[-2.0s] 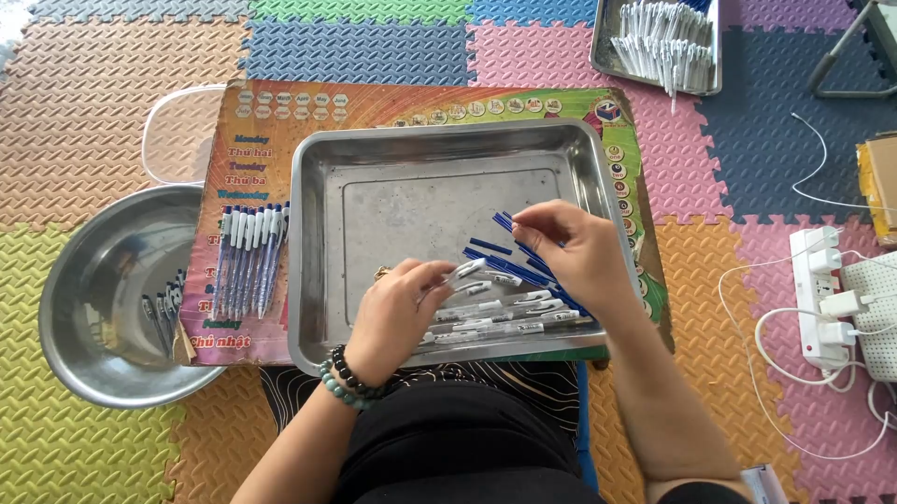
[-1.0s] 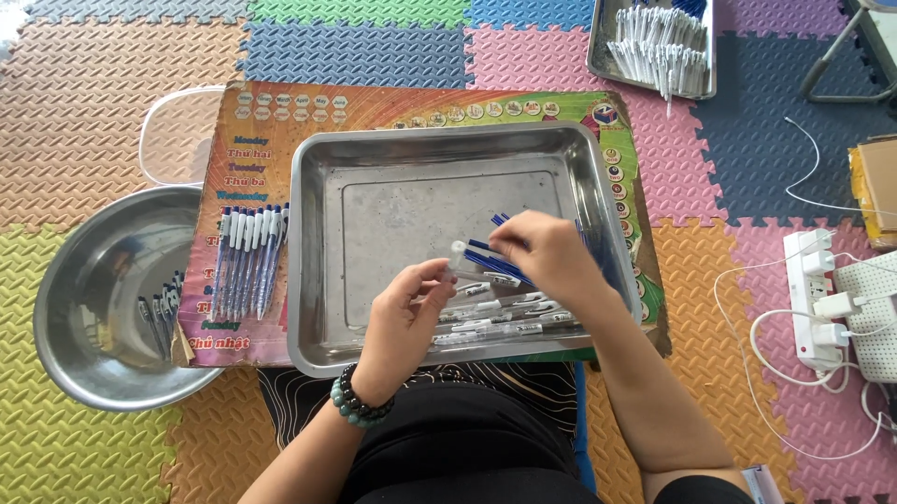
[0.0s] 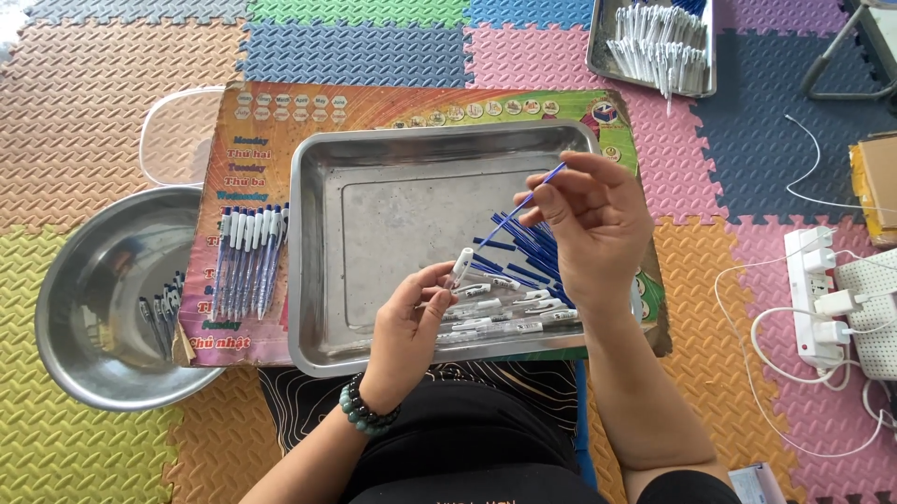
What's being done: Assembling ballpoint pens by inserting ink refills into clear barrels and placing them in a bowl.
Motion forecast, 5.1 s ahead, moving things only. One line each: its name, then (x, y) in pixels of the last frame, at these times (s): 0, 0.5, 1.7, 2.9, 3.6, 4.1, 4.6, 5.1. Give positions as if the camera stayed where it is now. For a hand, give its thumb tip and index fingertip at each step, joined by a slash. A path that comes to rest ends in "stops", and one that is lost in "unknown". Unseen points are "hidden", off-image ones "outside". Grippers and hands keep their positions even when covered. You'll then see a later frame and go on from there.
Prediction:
clear pen barrel with white clip: (457, 274) (455, 276) (450, 275) (455, 275) (459, 277) (462, 281) (462, 284) (431, 269)
blue ink refill: (521, 204) (479, 234) hidden hidden hidden hidden hidden hidden
blue pen plunger: hidden hidden (484, 221) (477, 244) hidden hidden hidden hidden
left hand: (445, 292)/(451, 264) (444, 292)/(451, 262) (442, 295)/(448, 261) (446, 294)/(454, 263) (448, 295)/(457, 267) (449, 299)/(460, 269) (451, 301)/(462, 272) (423, 291)/(425, 257)
right hand: (540, 189)/(564, 157) (487, 224)/(495, 203) (485, 228)/(487, 186) (485, 238)/(478, 232) (481, 247)/(485, 257) (480, 242)/(487, 268) (484, 241)/(505, 279) (500, 236)/(525, 280)

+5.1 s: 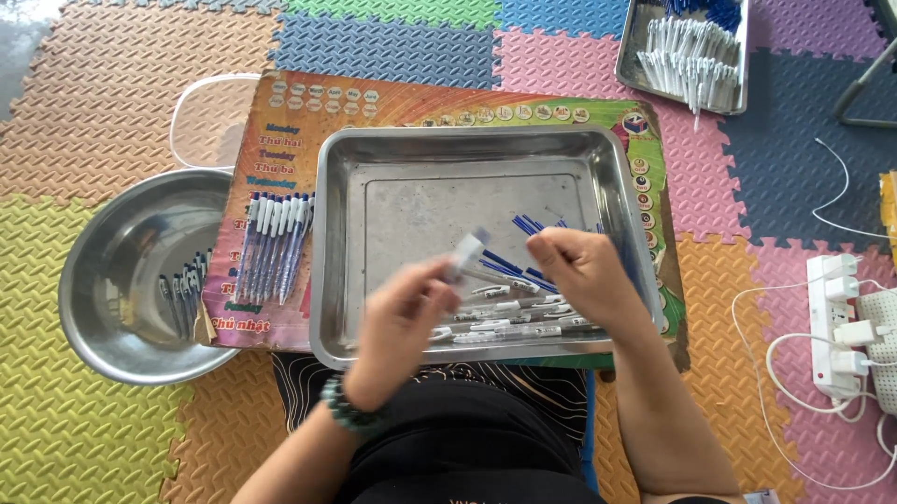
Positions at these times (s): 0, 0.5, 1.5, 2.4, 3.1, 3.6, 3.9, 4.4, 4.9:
clear pen barrel with white clip: (458, 266) (266, 224) hidden hidden hidden hidden hidden hidden hidden
clear pen barrel with white clip: hidden hidden hidden (503, 269) (474, 259) (471, 260) (478, 272) (485, 277) (483, 270)
blue ink refill: hidden hidden hidden hidden hidden (498, 253) (535, 221) (546, 205) (488, 264)
left hand: (448, 287)/(454, 254) (271, 237)/(267, 220) (467, 290)/(484, 272) (474, 293)/(487, 279) (456, 291)/(463, 271) (464, 303)/(465, 274) (470, 309)/(471, 280) (472, 312)/(478, 283) (473, 308)/(477, 276)
right hand: (529, 238)/(550, 284) (589, 217)/(590, 217) (542, 227)/(533, 222) (548, 234)/(556, 224) (517, 237)/(512, 234) (508, 260)/(518, 262) (537, 216)/(556, 177) (549, 206)/(588, 158) (511, 237)/(509, 226)

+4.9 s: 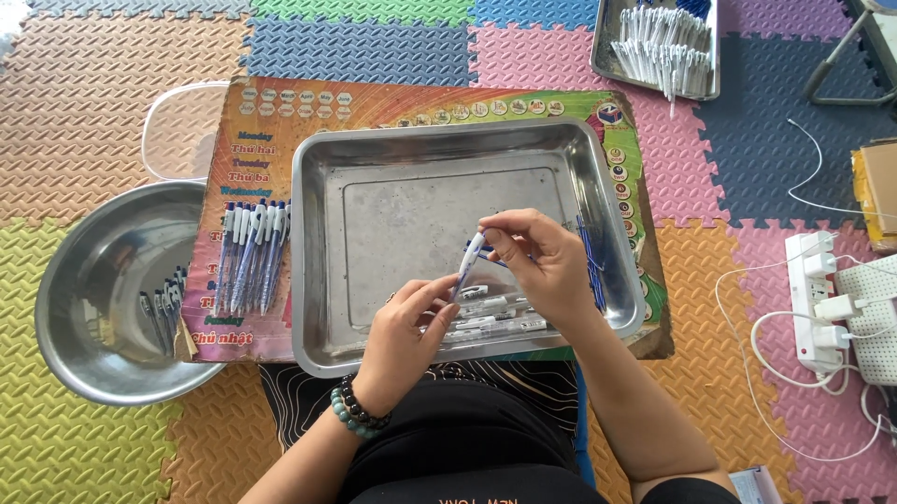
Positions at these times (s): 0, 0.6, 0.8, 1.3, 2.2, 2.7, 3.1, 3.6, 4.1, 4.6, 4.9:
clear pen barrel with white clip: (464, 269) (453, 262) (457, 266) (463, 272) (469, 272) (471, 272) (471, 272) (468, 271) (470, 276) (378, 233) (256, 250)
blue pen plunger: hidden (476, 247) (483, 214) (495, 213) (499, 230) (502, 235) (500, 238) hidden hidden hidden hidden
left hand: (456, 307)/(458, 275) (449, 304)/(447, 271) (451, 306)/(454, 271) (451, 308)/(458, 275) (452, 310)/(460, 281) (448, 306)/(460, 277) (448, 307)/(461, 277) (447, 308)/(460, 277) (447, 312)/(461, 283) (371, 287)/(377, 253) (252, 281)/(249, 257)
right hand: (488, 235)/(485, 224) (496, 247)/(490, 243) (482, 230)/(480, 206) (492, 221)/(497, 184) (504, 220)/(500, 206) (507, 231)/(501, 227) (505, 233)/(500, 234) (498, 233)/(502, 240) (499, 231)/(503, 252) (521, 233)/(516, 238) (542, 228)/(538, 239)

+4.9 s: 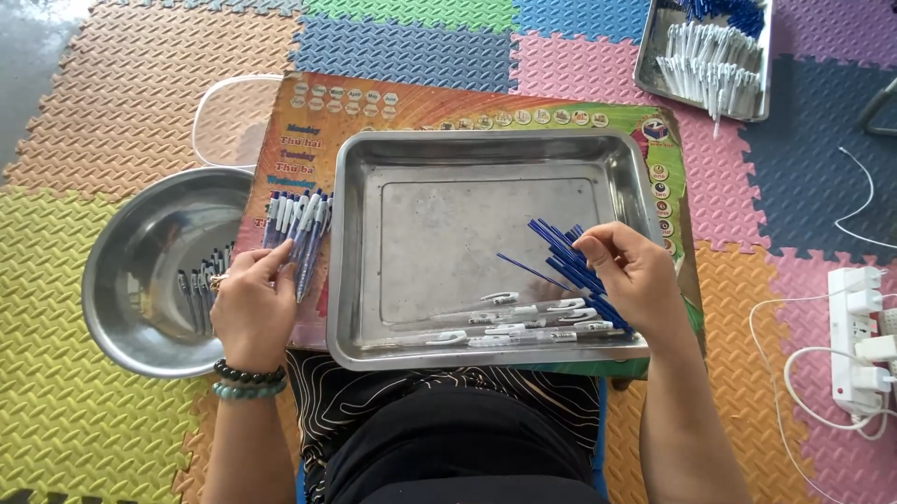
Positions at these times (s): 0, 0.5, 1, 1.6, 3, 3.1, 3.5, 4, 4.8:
clear pen barrel with white clip: (474, 304) (474, 304) (484, 301) (490, 288) (497, 281) (495, 282) (492, 276) (495, 279) (498, 282)
blue ink refill: hidden hidden hidden (531, 265) (531, 265) (531, 265) (519, 261) (594, 208) (529, 248)
left hand: (290, 268)/(290, 244) (339, 240)/(345, 231) (471, 323)/(474, 311) (480, 298)/(483, 288) (486, 303)/(494, 273) stops
right hand: (583, 240)/(577, 250) (604, 225)/(605, 226) (569, 241)/(572, 237) (578, 228)/(577, 227) (536, 255)/(532, 248) (546, 239)/(547, 233) (521, 265)/(527, 263) (604, 206)/(656, 160) (528, 253)/(545, 226)

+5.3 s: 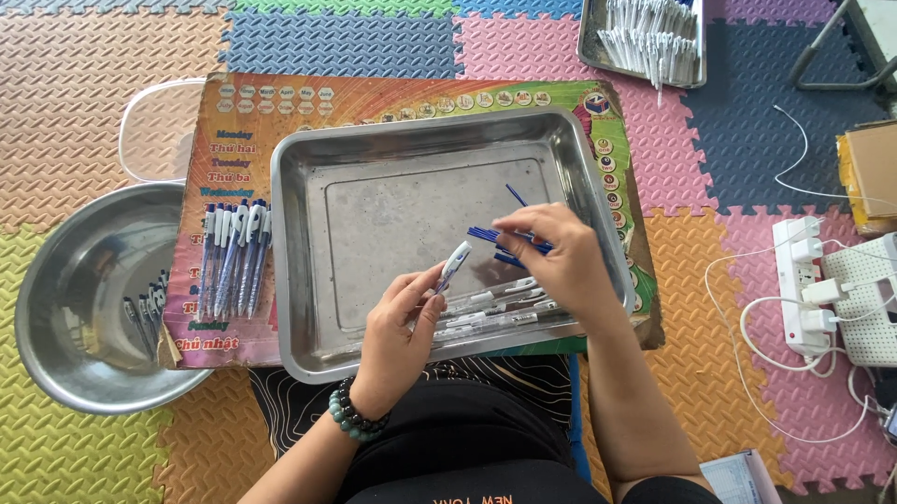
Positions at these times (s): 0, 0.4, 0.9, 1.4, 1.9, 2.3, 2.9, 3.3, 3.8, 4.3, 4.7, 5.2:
clear pen barrel with white clip: (446, 274) (446, 275) (449, 281) (453, 280) (454, 280) (454, 279) (458, 281) (458, 277) (455, 277) (458, 280) (458, 280) (211, 228)
blue pen plunger: hidden (501, 258) (514, 233) (501, 233) (494, 243) (495, 239) (497, 246) (494, 245) (494, 248) hidden hidden hidden
left hand: (437, 298)/(442, 262) (436, 298)/(440, 260) (443, 301)/(447, 262) (442, 303)/(452, 269) (443, 303)/(453, 272) (443, 303)/(452, 275) (444, 304)/(455, 280) (443, 303)/(452, 281) (438, 299)/(449, 278) (438, 301)/(451, 279) (439, 302)/(452, 281) (214, 250)/(209, 233)
right hand: (497, 234)/(493, 225) (505, 261)/(504, 258) (515, 222)/(526, 193) (517, 227)/(519, 201) (509, 233)/(512, 220) (505, 236)/(499, 220) (507, 234)/(505, 221) (503, 238)/(492, 222) (504, 245)/(491, 233) (497, 257)/(487, 250) (498, 257)/(494, 257) (520, 248)/(516, 238)

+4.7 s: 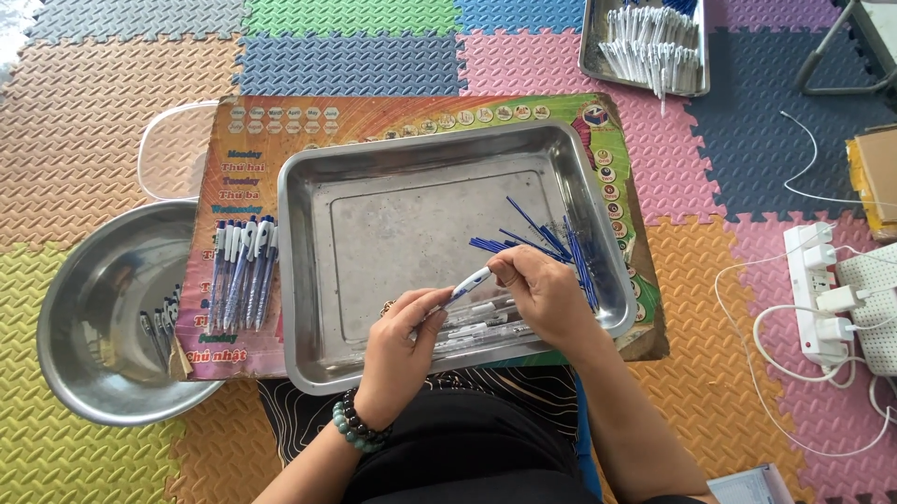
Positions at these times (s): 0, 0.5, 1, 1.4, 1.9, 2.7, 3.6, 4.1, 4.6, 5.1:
clear pen barrel with white clip: (458, 291) (222, 243) (224, 256) hidden hidden hidden hidden hidden hidden hidden
left hand: (439, 312)/(452, 291) (224, 265)/(219, 248) (228, 276)/(219, 259) (274, 255)/(271, 233) (440, 322)/(447, 308) (442, 312)/(448, 297) stops
right hand: (496, 268)/(493, 268) (519, 259)/(515, 249) (553, 232)/(555, 232) (529, 233)/(532, 232) (519, 242)/(523, 241) (526, 237)/(529, 232) stops

